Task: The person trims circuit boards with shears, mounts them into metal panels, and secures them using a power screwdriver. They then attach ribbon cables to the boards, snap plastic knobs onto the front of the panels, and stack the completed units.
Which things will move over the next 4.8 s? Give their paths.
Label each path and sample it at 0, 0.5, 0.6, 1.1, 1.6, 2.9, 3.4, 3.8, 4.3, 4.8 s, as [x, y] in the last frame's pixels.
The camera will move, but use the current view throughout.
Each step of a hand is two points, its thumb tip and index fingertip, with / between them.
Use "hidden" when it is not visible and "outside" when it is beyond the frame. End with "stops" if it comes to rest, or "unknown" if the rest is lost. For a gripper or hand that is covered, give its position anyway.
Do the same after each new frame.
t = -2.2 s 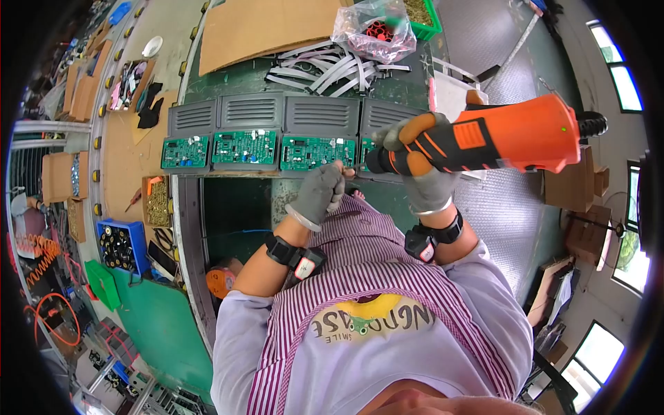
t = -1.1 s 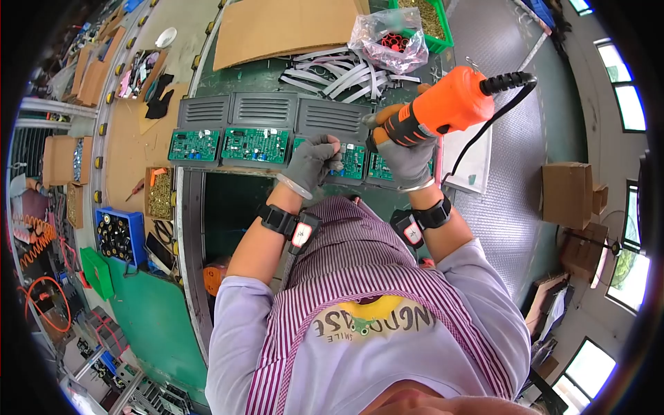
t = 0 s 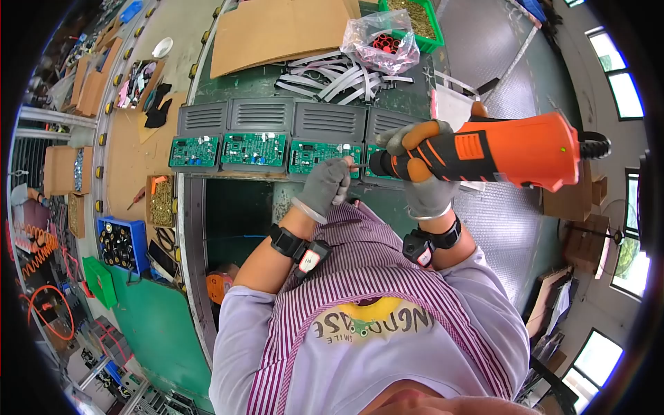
orange and black power screwdriver: [488, 151] [438, 155] [431, 155] [449, 146] [442, 195] [293, 69] [325, 94] [336, 99] [317, 114] [310, 119]
left hand: [344, 158]/[347, 168] [317, 144]/[321, 147] [320, 144]/[323, 146] [324, 146]/[325, 147] [307, 172]/[309, 182] [285, 172]/[291, 175] [274, 165]/[279, 170] [271, 166]/[277, 176] [278, 187]/[283, 187] [274, 183]/[282, 187]
right hand: [405, 163]/[412, 135] [373, 166]/[378, 158] [370, 166]/[374, 159] [371, 164]/[377, 155] [339, 188]/[353, 170] [262, 118]/[259, 104] [258, 137]/[265, 125] [266, 151]/[266, 135] [266, 154]/[264, 145] [265, 159]/[260, 149]

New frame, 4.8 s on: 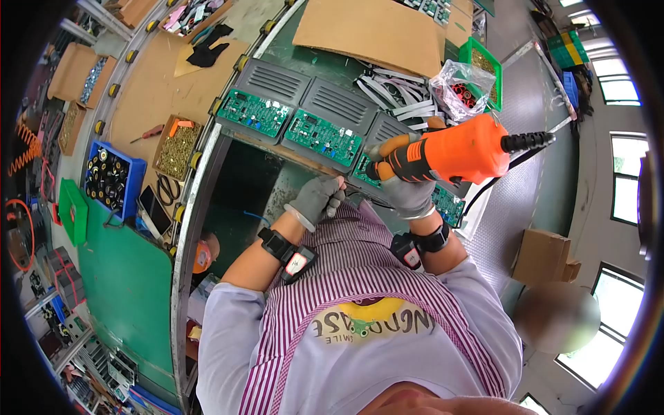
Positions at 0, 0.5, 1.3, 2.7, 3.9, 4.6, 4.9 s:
orange and black power screwdriver: [444, 155] [431, 150] [519, 168] [451, 134] [506, 190] [496, 201] [499, 210]
left hand: [339, 182]/[344, 188] [338, 182]/[343, 183] [360, 162]/[367, 160] [341, 122]/[344, 129] [355, 134]/[351, 151] [347, 142]/[350, 146] [350, 146]/[349, 157]
right hand: [377, 165]/[381, 155] [371, 165]/[374, 155] [447, 165]/[461, 145] [388, 117]/[394, 112] [429, 156]/[448, 140] [418, 169]/[443, 147] [422, 174]/[439, 156]

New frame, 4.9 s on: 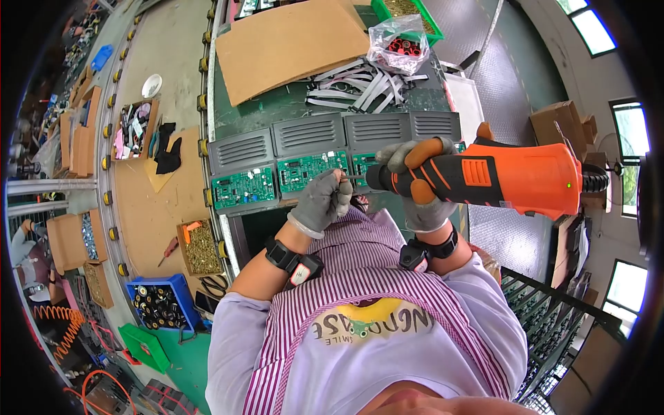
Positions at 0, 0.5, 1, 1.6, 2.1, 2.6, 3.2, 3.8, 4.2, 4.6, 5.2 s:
orange and black power screwdriver: [490, 176] [464, 165] [423, 152] [460, 146] [551, 240] [583, 253] [539, 219] [392, 314] [375, 186] [323, 91] [254, 99]
left hand: [338, 172]/[343, 181] [316, 169]/[321, 166] [313, 155]/[316, 159] [316, 158]/[318, 158] [320, 161]/[324, 160] [305, 165]/[310, 164] [293, 180]/[299, 184] [272, 195]/[278, 198] [271, 193]/[282, 199] [266, 204]/[271, 200] [259, 196]/[267, 196]
right hand: [408, 186]/[415, 158] [387, 171]/[397, 159] [364, 167]/[367, 163] [386, 156]/[392, 144] [529, 225]/[541, 227] [556, 241]/[573, 242] [506, 212]/[520, 209] [291, 314]/[291, 257] [321, 208]/[298, 181] [273, 136]/[271, 125] [237, 149]/[232, 141]

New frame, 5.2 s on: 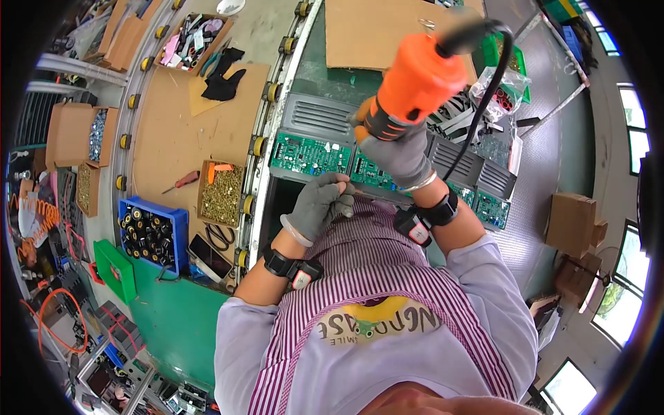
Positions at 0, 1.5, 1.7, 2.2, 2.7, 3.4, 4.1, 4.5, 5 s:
orange and black power screwdriver: [412, 91] [441, 153] [420, 143] [464, 170] [482, 172] [423, 113] [408, 117] [450, 123] [452, 170]
left hand: [340, 179]/[347, 181] [340, 200]/[347, 201] [342, 202]/[347, 205] [333, 190]/[340, 190] [338, 183]/[347, 191] [340, 183]/[325, 151] [226, 179]/[224, 169] [223, 191]/[225, 183] [212, 197]/[214, 192]
right hand: [362, 128]/[365, 118] [371, 172]/[373, 163] [357, 172]/[357, 165] [372, 191]/[381, 172] [391, 193]/[400, 172] [358, 142]/[356, 134] [346, 144]/[347, 128] [377, 136]/[398, 92] [392, 181]/[402, 138]

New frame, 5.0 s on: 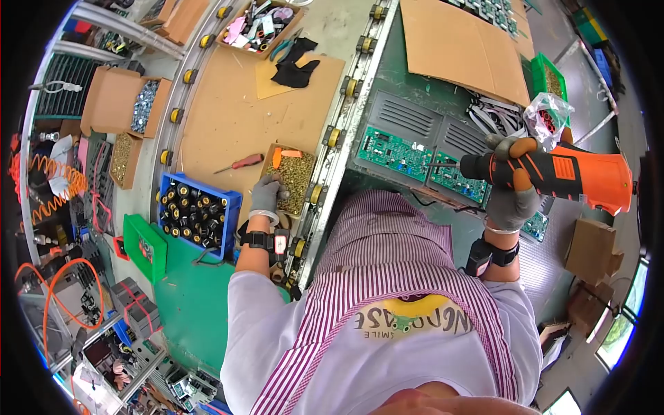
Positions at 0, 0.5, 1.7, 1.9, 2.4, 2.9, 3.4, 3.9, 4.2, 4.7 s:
orange and black power screwdriver: [555, 173] [569, 210] [568, 234] [566, 232] [539, 201] [516, 189] [534, 170] [542, 169] [520, 152] [468, 91]
left hand: [278, 181]/[280, 177] [401, 159]/[398, 165] [419, 165]/[420, 176] [419, 164]/[421, 176] [406, 186]/[410, 185] [392, 137]/[398, 137] [397, 142]/[404, 141] [388, 154]/[393, 159] [372, 151]/[378, 156] [337, 140]/[344, 138]
right hand: [521, 176]/[520, 147] [532, 218]/[527, 174] [525, 234]/[515, 197] [509, 225]/[517, 198] [480, 188]/[490, 180] [460, 181]/[465, 173] [465, 178]/[475, 162] [470, 176]/[479, 143] [448, 170]/[447, 132] [396, 106]/[398, 95]

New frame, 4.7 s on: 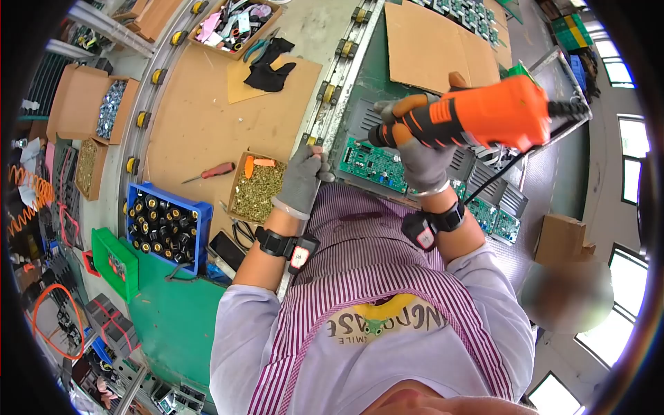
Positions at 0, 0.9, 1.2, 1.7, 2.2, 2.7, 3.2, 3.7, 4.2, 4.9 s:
orange and black power screwdriver: [469, 117] [412, 75] [460, 117] [473, 135] [452, 135] [425, 142] [413, 112] [560, 223] [505, 300] [524, 223]
left hand: [319, 153]/[325, 151] [326, 166]/[331, 165] [325, 164]/[329, 166] [333, 168]/[339, 180] [320, 170]/[327, 179] [332, 173]/[338, 179] [325, 178]/[331, 181] [275, 201]/[266, 185] [351, 230]/[353, 225] [386, 275]/[380, 271]
right hand: [392, 126]/[397, 115] [356, 111]/[365, 104] [372, 139]/[380, 117] [380, 159]/[390, 140] [373, 154]/[377, 141] [350, 164]/[351, 151] [355, 147]/[355, 130] [515, 241]/[514, 198] [505, 326]/[520, 301] [530, 212]/[530, 209]

